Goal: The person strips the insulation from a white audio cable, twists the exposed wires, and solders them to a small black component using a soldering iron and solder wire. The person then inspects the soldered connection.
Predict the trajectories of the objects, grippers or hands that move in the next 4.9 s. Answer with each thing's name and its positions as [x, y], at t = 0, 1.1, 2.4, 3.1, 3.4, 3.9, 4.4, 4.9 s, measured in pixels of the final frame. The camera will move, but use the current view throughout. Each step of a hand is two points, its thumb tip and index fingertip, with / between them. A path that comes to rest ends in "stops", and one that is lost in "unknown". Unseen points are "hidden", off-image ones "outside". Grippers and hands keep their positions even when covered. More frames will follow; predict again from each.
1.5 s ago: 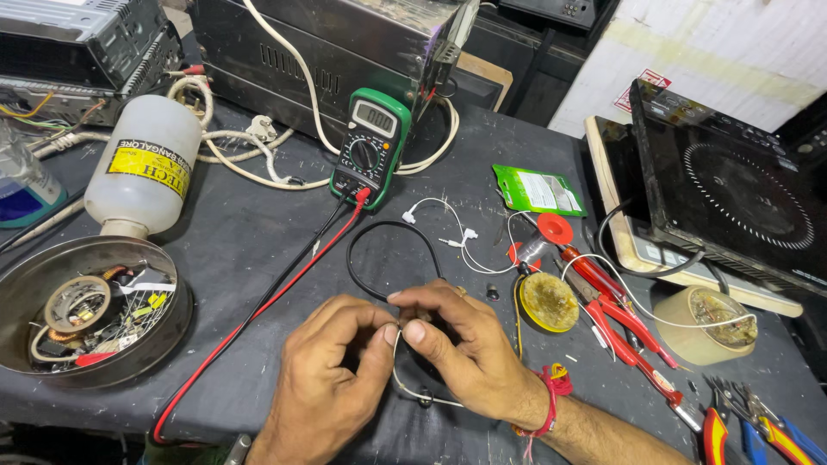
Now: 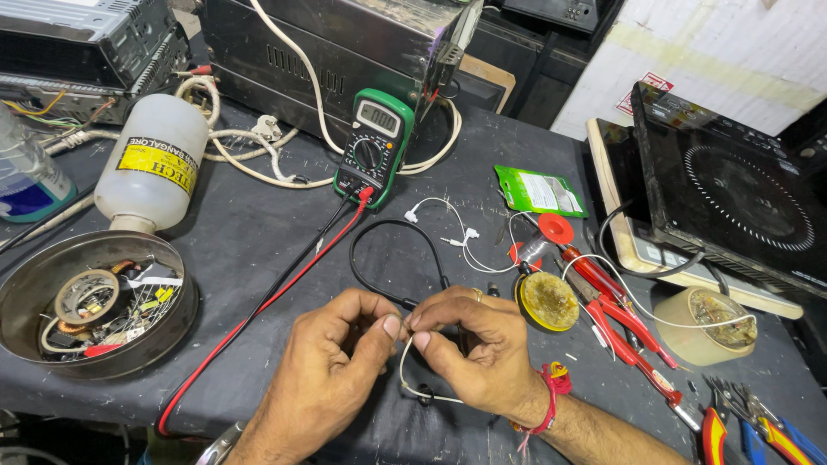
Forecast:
white audio cable: [408, 390] [411, 396] hidden [429, 394] [417, 389] [395, 379] [410, 398] [413, 396]
left hand: [392, 325]/[396, 328] [402, 332]/[400, 332] [384, 366]/[393, 337] [387, 370]/[396, 336] [390, 366]/[388, 339] [394, 364]/[387, 346] stops
right hand: [424, 336]/[420, 329] [419, 334]/[419, 330] [399, 369]/[419, 321] [403, 364]/[414, 322] [402, 366]/[410, 318] [404, 387]/[412, 341] [419, 341]/[420, 335] [423, 351]/[421, 345]

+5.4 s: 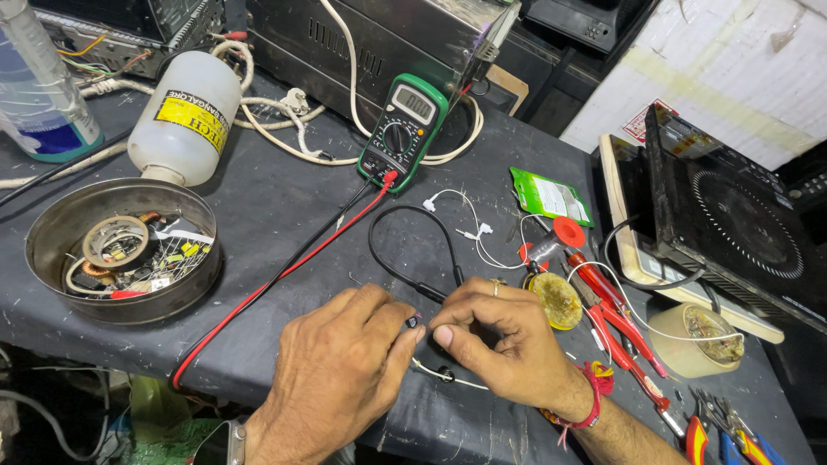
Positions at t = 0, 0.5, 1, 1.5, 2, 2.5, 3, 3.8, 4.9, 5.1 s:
white audio cable: [432, 372] [432, 375] [466, 384] [432, 363] [423, 373] [426, 383] [424, 383] [424, 384] [433, 386] [432, 385]
small black earbud component: [412, 322] [415, 319] [427, 302] hidden hidden hidden hidden [425, 344] hidden hidden
left hand: [417, 335]/[405, 320] [421, 340]/[418, 284] [440, 334]/[433, 321] [427, 322]/[430, 331] [411, 327]/[399, 335] [411, 337]/[405, 338] [416, 331]/[411, 339] [413, 338]/[410, 340] [424, 346]/[418, 342] [423, 345]/[419, 341]
right hand: [443, 334]/[440, 328] [447, 329]/[443, 323] [459, 315]/[459, 310] [445, 335]/[447, 320] [430, 345]/[427, 329] [434, 353]/[438, 343] [433, 346]/[445, 318] [429, 362]/[439, 336] [437, 342]/[439, 331] [436, 345]/[441, 339]

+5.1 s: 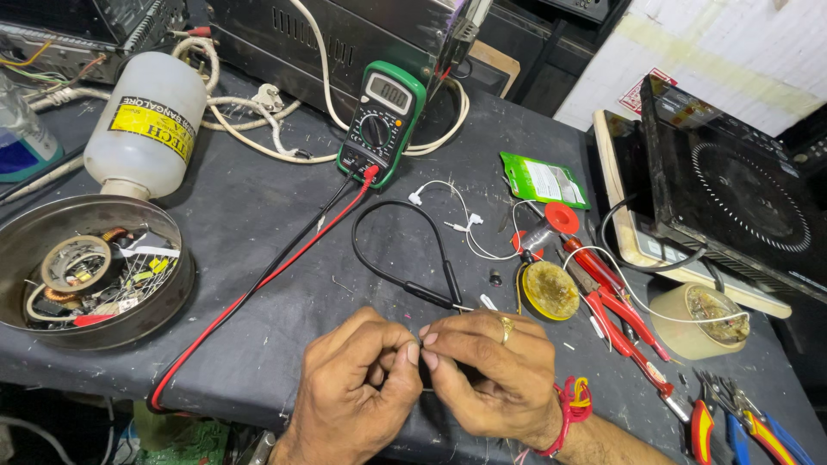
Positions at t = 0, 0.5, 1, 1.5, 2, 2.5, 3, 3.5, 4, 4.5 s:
left hand: [417, 348]/[412, 344] [418, 348]/[413, 342] [421, 351]/[414, 349] [418, 351]/[418, 349] [417, 347]/[415, 341] [415, 349]/[413, 339] [411, 347]/[404, 335] [412, 356]/[413, 341] [411, 341]/[407, 327] [413, 353]/[411, 337]
right hand: [429, 347]/[434, 342] [435, 348]/[430, 337] [435, 348]/[433, 345] [435, 343]/[430, 344] [432, 350]/[425, 338] stops

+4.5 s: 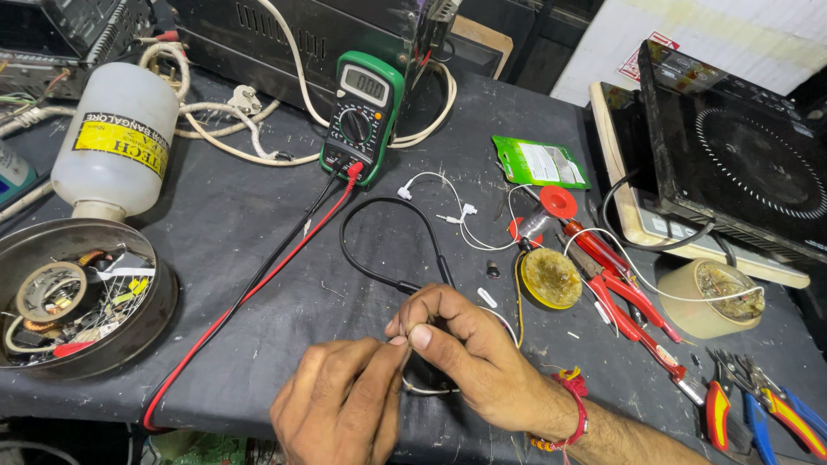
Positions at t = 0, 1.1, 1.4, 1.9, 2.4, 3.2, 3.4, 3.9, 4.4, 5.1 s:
white audio cable: [420, 390] [422, 394] [425, 399] [421, 391] [417, 392] [418, 396] [420, 396] [418, 402] [420, 401] [515, 330]
left hand: [402, 353]/[398, 338] [401, 340]/[393, 328] [401, 342]/[389, 330] [401, 337]/[393, 334] [400, 341]/[397, 338] [393, 339]/[385, 336] [391, 340]/[383, 336] [397, 342]/[383, 338] [400, 349]/[385, 339] [379, 356]/[367, 332]
right hand: [417, 333]/[410, 336] [418, 337]/[409, 337] [414, 342]/[408, 335] [412, 346]/[404, 329] [416, 344]/[412, 339] [419, 347]/[414, 344] [418, 344]/[411, 337] [407, 360]/[406, 346] [411, 358]/[410, 351] [401, 358]/[407, 312]

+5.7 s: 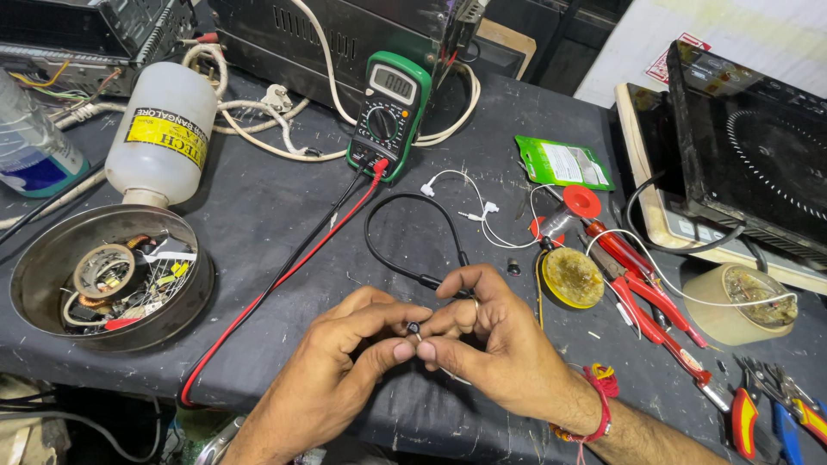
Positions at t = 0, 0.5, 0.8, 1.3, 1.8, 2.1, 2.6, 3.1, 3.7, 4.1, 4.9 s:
white audio cable: [452, 376] [452, 377] [453, 378] [450, 385] [465, 378] [514, 376] [542, 350] [516, 344] [518, 343] [520, 342] [512, 353]
small black earbud component: [412, 328] [408, 333] [408, 336] [424, 330] [463, 307] [486, 293] hidden hidden hidden hidden hidden
left hand: [413, 347]/[426, 318] [409, 344]/[416, 327] [410, 348]/[417, 330] [427, 344]/[431, 321] [447, 330]/[452, 307] [490, 307]/[487, 276] [558, 257]/[555, 247] [518, 256]/[517, 255] [522, 258]/[517, 261] [518, 254]/[519, 246] [506, 270]/[507, 262]
right hand: [428, 348]/[437, 293] [428, 350]/[434, 304] [424, 351]/[428, 308] [434, 358]/[430, 301] [464, 317]/[460, 303] [512, 286]/[510, 286] [555, 254]/[546, 252] [557, 246]/[542, 242] [541, 252]/[535, 263] [534, 256]/[533, 266] [762, 299]/[766, 299]

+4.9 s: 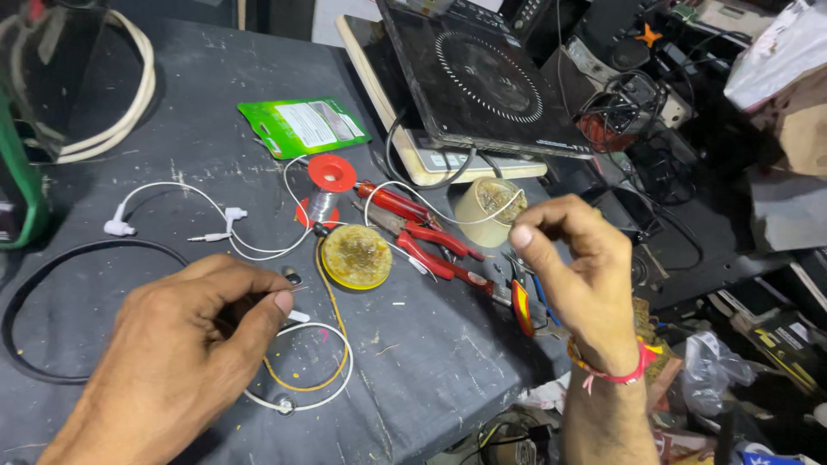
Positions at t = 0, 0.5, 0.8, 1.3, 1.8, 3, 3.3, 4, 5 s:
white audio cable: [323, 402] [304, 402] [311, 402] [315, 410] [311, 419] [310, 414] [310, 415] [311, 412] [335, 400]
red and yellow wire stripper: [523, 294] [523, 294] [518, 290] [575, 329] [355, 369] [356, 380] [356, 380] [381, 371] [494, 343]
left hand: [273, 307]/[275, 291] [268, 288]/[267, 273] [287, 301]/[287, 298] [295, 297]/[300, 298] [311, 323]/[317, 323] [307, 349]/[312, 347] [307, 351]/[313, 345] [302, 334]/[311, 324] [321, 289]/[323, 270]
right hand: [515, 230]/[518, 226] [503, 323]/[548, 245] [498, 333]/[534, 258] [516, 351]/[568, 275] [344, 432]/[344, 321] [348, 449]/[333, 335] [349, 452]/[332, 341] [370, 441]/[365, 321] [620, 399]/[578, 387]

